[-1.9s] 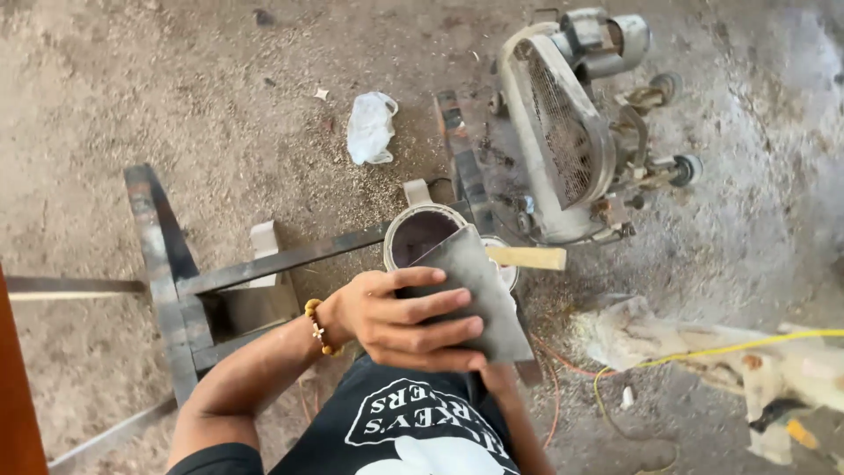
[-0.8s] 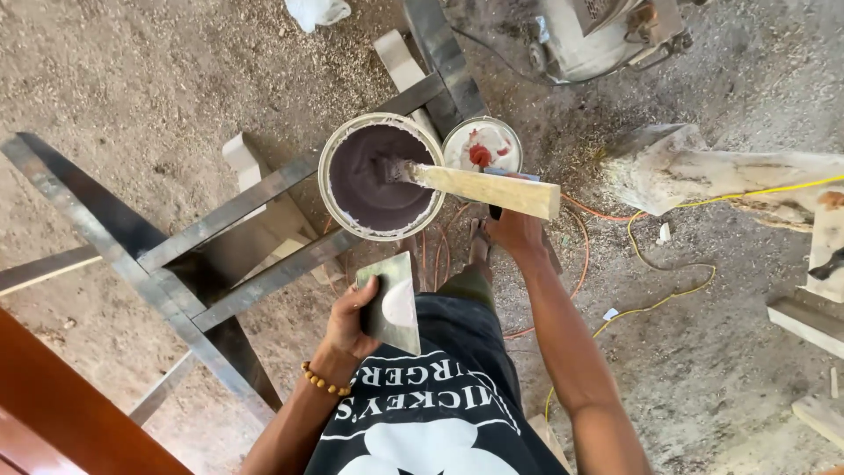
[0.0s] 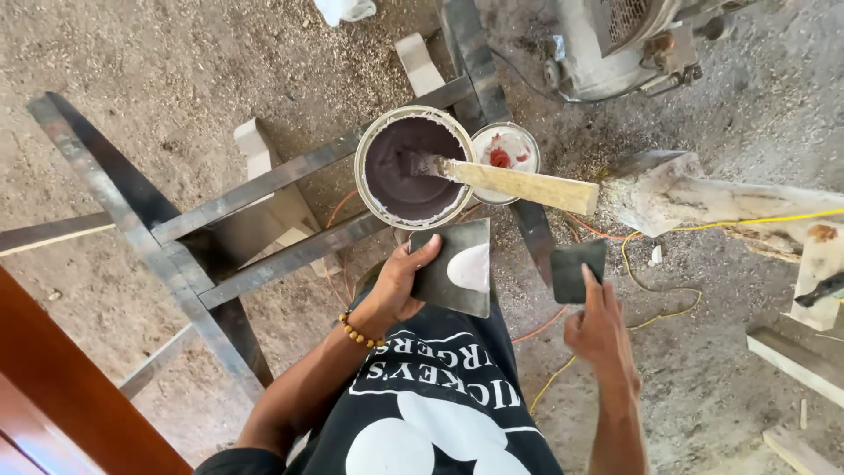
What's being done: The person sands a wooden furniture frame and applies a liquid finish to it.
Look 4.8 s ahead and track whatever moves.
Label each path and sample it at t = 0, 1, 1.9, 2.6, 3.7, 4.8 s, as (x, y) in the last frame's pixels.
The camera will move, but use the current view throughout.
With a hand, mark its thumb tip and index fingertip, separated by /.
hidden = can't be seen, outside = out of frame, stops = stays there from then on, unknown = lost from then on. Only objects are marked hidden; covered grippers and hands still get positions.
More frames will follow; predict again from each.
large metal scraper with black grip: (451, 268) (417, 254) (400, 257) (492, 276) (492, 287) (371, 197)
small metal scraper with black grip: (578, 270) (461, 269) (470, 271) (595, 328) (601, 309) hidden
wooden stirring stick: (509, 182) (509, 182) (509, 182) (509, 182) (509, 182) (588, 172)
left hand: (432, 237)/(448, 240) (413, 231)/(421, 229) (359, 241)/(384, 237) (478, 254)/(495, 239) (474, 244)/(506, 239) (344, 186)/(358, 172)
right hand: (581, 313)/(585, 268) (473, 310)/(438, 294) (472, 295)/(453, 265) (552, 352)/(588, 329) (593, 323)/(604, 297) (659, 162)/(668, 158)

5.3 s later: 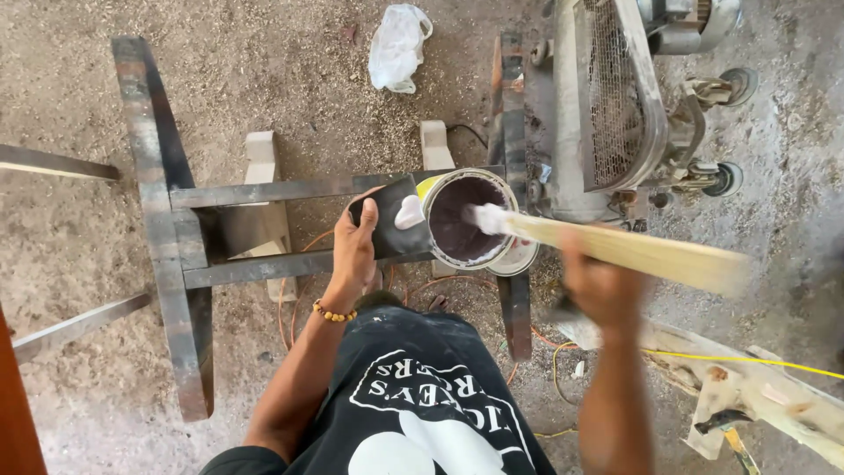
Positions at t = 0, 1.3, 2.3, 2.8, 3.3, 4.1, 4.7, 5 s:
large metal scraper with black grip: (392, 219) (450, 229) (544, 251) (547, 295) (557, 310) (457, 260) (418, 255) (417, 253)
small metal scraper with black grip: hidden (619, 351) (520, 325) (613, 361) (602, 380) (552, 309) (535, 265) (532, 262)
wooden stirring stick: (609, 245) (663, 268) (553, 245) stops
left hand: (373, 200)/(385, 193) (437, 209)/(446, 201) (524, 251)/(543, 222) (545, 290)/(552, 300) (561, 276)/(580, 294) (424, 223)/(459, 228) (376, 220)/(412, 217) (374, 219)/(411, 217)
right hand: (567, 234)/(574, 240) (664, 256)/(654, 265) (530, 335)/(530, 322) (596, 363)/(634, 339) (594, 378)/(614, 370) (546, 324)/(560, 297) (514, 277)/(520, 255) (515, 273)/(520, 250)

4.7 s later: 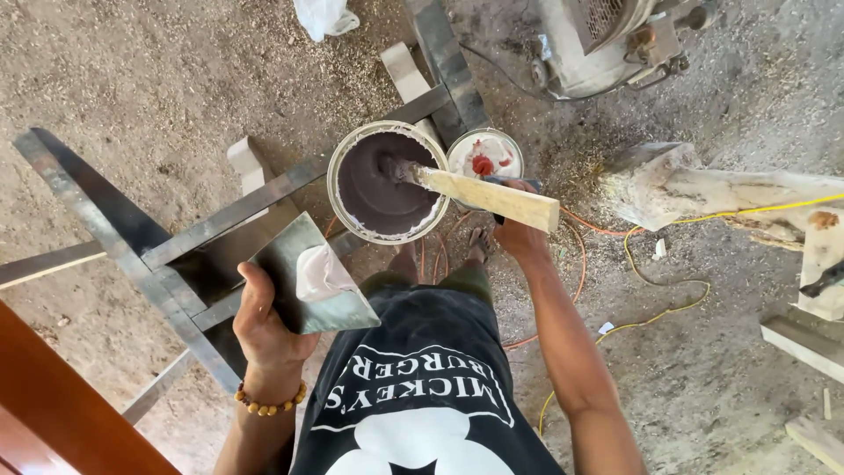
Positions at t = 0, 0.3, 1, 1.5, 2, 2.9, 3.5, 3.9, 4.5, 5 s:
large metal scraper with black grip: (314, 277) (312, 274) (420, 269) (535, 333) (714, 474) outside outside outside outside outside
small metal scraper with black grip: (517, 193) (513, 190) (532, 247) (610, 385) (753, 436) outside outside outside outside outside
left hand: (239, 267)/(288, 238) (238, 266)/(289, 239) (352, 252)/(387, 241) (507, 308)/(530, 290) (712, 473)/(725, 441) outside outside outside outside outside
right hand: (499, 215)/(495, 189) (500, 209)/(493, 183) (533, 263)/(537, 230) (602, 394)/(594, 397) (725, 438)/(735, 435) outside outside outside outside outside

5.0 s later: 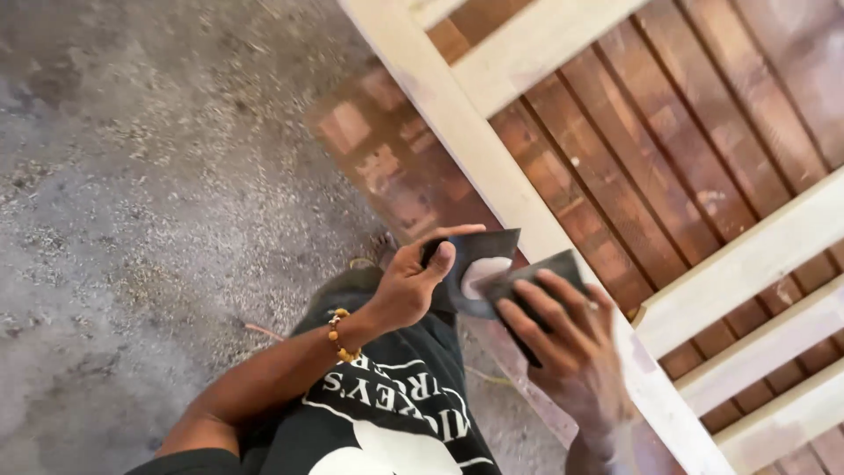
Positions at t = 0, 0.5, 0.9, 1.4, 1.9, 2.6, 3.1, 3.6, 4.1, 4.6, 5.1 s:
large metal scraper with black grip: (472, 269) (630, 220) (672, 151) (500, 171) (287, 45) outside outside outside outside (36, 32) outside
small metal scraper with black grip: (538, 301) (669, 241) (657, 204) (570, 210) (555, 158) (493, 126) (430, 113) (442, 58) (335, 11) (105, 142) (7, 188)
left hand: (452, 247)/(480, 236) (610, 177)/(628, 191) (667, 168)/(686, 150) (484, 89)/(533, 120) (257, 8)/(299, 9) outside outside outside outside outside outside
right hand: (524, 333)/(502, 299) (651, 257)/(665, 238) (638, 235)/(635, 195) (563, 236)/(566, 194) (587, 164)/(576, 141) (511, 117)/(500, 141) (447, 112)/(444, 134) (425, 74)/(458, 53) (334, 69)/outside (133, 156)/(38, 118) (76, 239)/outside

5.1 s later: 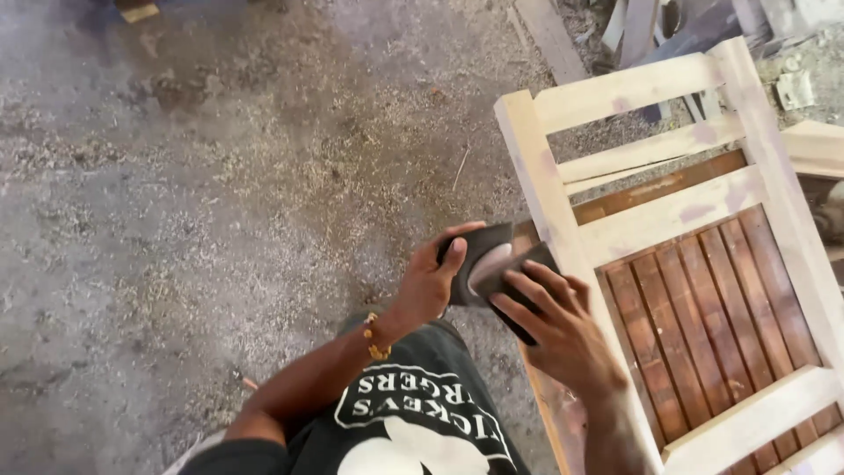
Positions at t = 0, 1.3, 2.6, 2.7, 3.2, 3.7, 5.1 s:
large metal scraper with black grip: (477, 261) (454, 284) (433, 230) (462, 247) (480, 260) (494, 261) (497, 291)
small metal scraper with black grip: (517, 288) (517, 288) (508, 303) (508, 303) (515, 288) (532, 286) (557, 301)
left hand: (459, 244)/(480, 237) (421, 236)/(455, 229) (413, 235)/(434, 202) (424, 223)/(449, 202) (459, 249)/(479, 232) (470, 259)/(493, 239) (468, 242)/(499, 237)
right hand: (525, 328)/(506, 299) (504, 297)/(515, 280) (498, 323)/(484, 297) (501, 309)/(507, 298) (516, 322)/(503, 292) (535, 306)/(531, 283) (553, 313)/(555, 286)

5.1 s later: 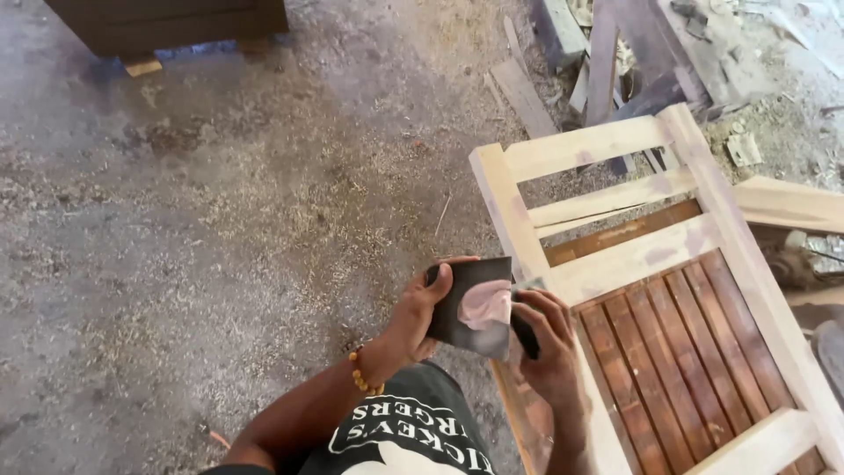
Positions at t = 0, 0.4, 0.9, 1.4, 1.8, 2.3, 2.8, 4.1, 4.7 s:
large metal scraper with black grip: (471, 305) (485, 280) (477, 310) (478, 294) (500, 285) (483, 281) (484, 274) (482, 296) (481, 307)
small metal scraper with black grip: (527, 314) (499, 314) (540, 315) (513, 333) (524, 317) (520, 313) (514, 304) (559, 316) (540, 318)
left hand: (443, 258)/(473, 254) (475, 286)/(491, 265) (452, 261)/(484, 261) (453, 260)/(480, 247) (491, 298)/(506, 276) (449, 245)/(477, 241) (465, 268)/(484, 257) (457, 256)/(487, 258) (456, 263)/(484, 259)
right hand: (525, 326)/(525, 300) (494, 344)/(474, 321) (527, 331)/(537, 309) (505, 338)/(500, 319) (513, 338)/(504, 314) (513, 340)/(530, 325) (507, 342)/(504, 314) (539, 332)/(539, 308) (535, 329)/(538, 304)

